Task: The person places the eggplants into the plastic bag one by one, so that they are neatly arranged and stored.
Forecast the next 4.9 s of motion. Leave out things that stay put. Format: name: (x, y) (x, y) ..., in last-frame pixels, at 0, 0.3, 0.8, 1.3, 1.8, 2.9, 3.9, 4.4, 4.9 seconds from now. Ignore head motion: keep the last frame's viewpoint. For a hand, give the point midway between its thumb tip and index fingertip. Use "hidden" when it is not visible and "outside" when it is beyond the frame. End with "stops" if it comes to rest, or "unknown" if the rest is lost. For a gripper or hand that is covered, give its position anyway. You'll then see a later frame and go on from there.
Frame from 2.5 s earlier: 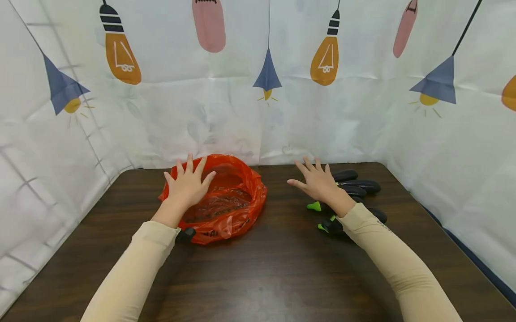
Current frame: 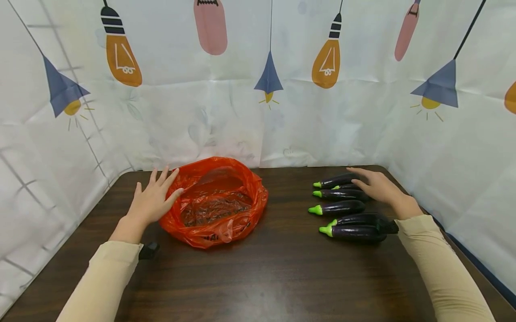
dark purple eggplant with green stem: (354, 187) (354, 187) (354, 187) (354, 187) (354, 187) (356, 186) (362, 185) (358, 181) (345, 178)
right hand: (344, 175) (350, 176) (360, 179) (363, 183) (362, 187) (362, 188) (371, 187) (367, 183) (353, 180)

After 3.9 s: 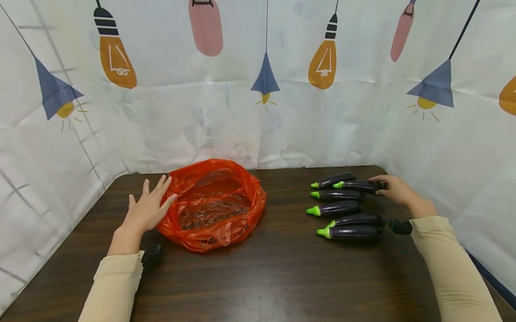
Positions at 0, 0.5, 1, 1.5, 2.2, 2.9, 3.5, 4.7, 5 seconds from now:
dark purple eggplant with green stem: (360, 185) (357, 181) (344, 179) (328, 176) (311, 173) (290, 174) (270, 180) (231, 188) (219, 196)
right hand: (368, 187) (365, 183) (351, 181) (336, 179) (317, 176) (296, 176) (276, 182) (238, 190) (227, 196)

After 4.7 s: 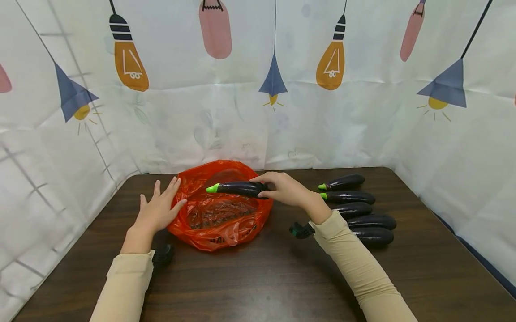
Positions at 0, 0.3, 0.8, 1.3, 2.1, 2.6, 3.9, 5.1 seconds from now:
dark purple eggplant with green stem: (239, 189) (227, 196) (222, 203) (221, 209) (220, 217) stops
right hand: (246, 190) (235, 196) (227, 203) (225, 208) (224, 214) (223, 217) (221, 217) (229, 218)

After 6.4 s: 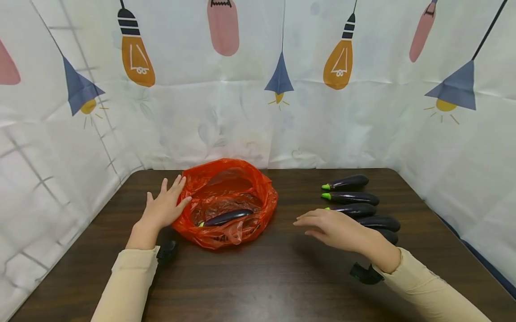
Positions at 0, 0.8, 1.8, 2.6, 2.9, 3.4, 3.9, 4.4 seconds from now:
dark purple eggplant with green stem: (385, 236) (385, 236) (385, 236) (364, 235) (364, 236) (362, 237) (357, 232) (345, 229)
right hand: (295, 232) (336, 236) (356, 240) (359, 242) (359, 243) (358, 243) (352, 237) (340, 232)

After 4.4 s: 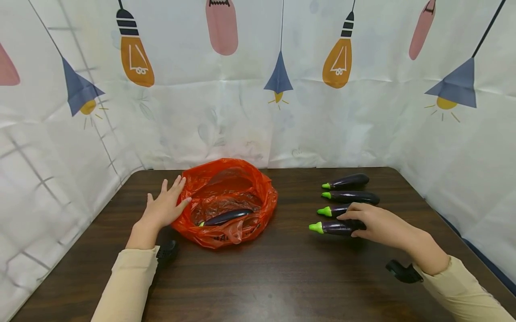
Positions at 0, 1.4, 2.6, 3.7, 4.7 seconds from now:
dark purple eggplant with green stem: (342, 228) (311, 216) (272, 205) (237, 201) (223, 198)
right hand: (340, 231) (308, 220) (269, 208) (234, 203) (220, 198)

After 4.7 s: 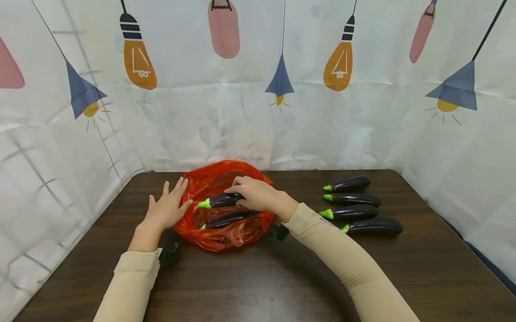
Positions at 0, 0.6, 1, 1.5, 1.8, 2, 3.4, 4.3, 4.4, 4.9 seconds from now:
right hand: (221, 200) (217, 203) (216, 205) (215, 207) (214, 208) (214, 208) (213, 207) (222, 206) (226, 206) (252, 208)

